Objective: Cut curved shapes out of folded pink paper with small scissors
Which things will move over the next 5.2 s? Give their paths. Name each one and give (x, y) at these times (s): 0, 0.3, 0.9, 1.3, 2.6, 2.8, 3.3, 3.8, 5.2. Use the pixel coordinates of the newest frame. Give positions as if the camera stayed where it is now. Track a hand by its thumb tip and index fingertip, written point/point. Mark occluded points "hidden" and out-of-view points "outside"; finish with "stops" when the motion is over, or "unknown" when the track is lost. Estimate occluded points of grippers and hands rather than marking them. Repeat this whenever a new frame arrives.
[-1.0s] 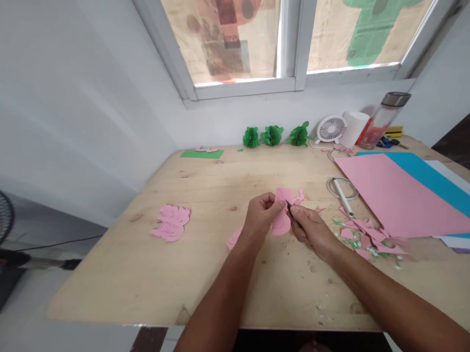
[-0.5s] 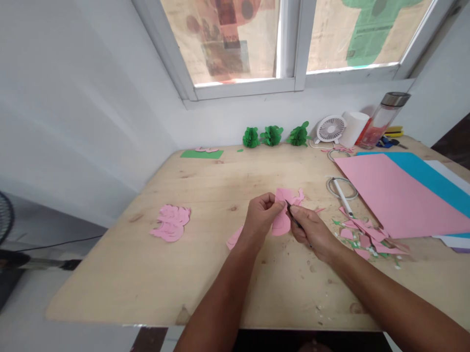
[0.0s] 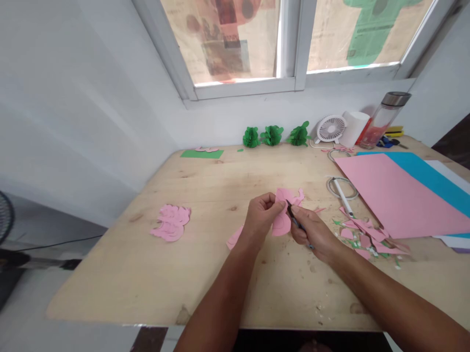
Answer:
folded pink paper with curved edges: (282, 215) (282, 215) (283, 215) (283, 215) (278, 209) (268, 204) (276, 209) (279, 212) (282, 217)
left hand: (288, 203)/(278, 210) (288, 202)/(278, 211) (288, 202)/(281, 210) (286, 200)/(281, 210) (277, 197)/(272, 203) (265, 192)/(261, 199) (276, 197)/(272, 204) (280, 199)/(276, 203) (284, 201)/(280, 209)
right hand: (291, 207)/(296, 226) (291, 207)/(296, 226) (291, 207)/(296, 222) (291, 206)/(296, 222) (290, 207)/(291, 222) (288, 209)/(283, 213) (294, 206)/(289, 218) (290, 208)/(288, 223) (292, 206)/(294, 225)

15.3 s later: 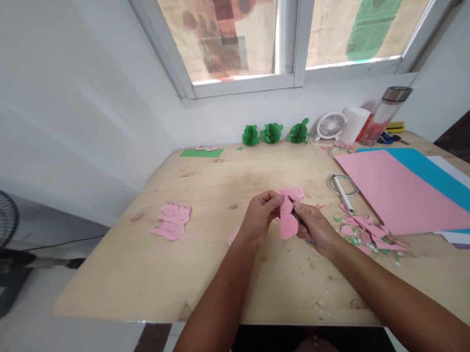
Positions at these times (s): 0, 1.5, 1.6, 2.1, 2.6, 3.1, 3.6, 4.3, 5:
small dark scissors: (297, 215) (301, 218) (301, 218) (302, 220) stops

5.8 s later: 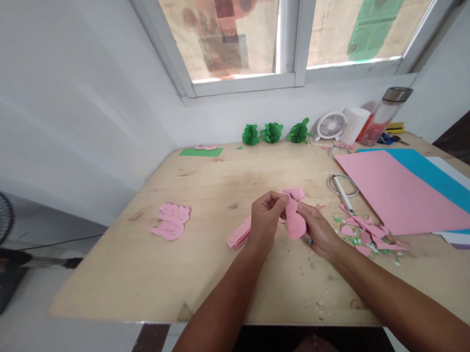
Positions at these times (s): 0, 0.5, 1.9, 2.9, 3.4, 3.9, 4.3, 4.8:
folded pink paper with curved edges: (294, 215) (294, 216) (287, 217) (285, 218) stops
small dark scissors: (305, 221) (305, 222) (297, 216) (296, 215) stops

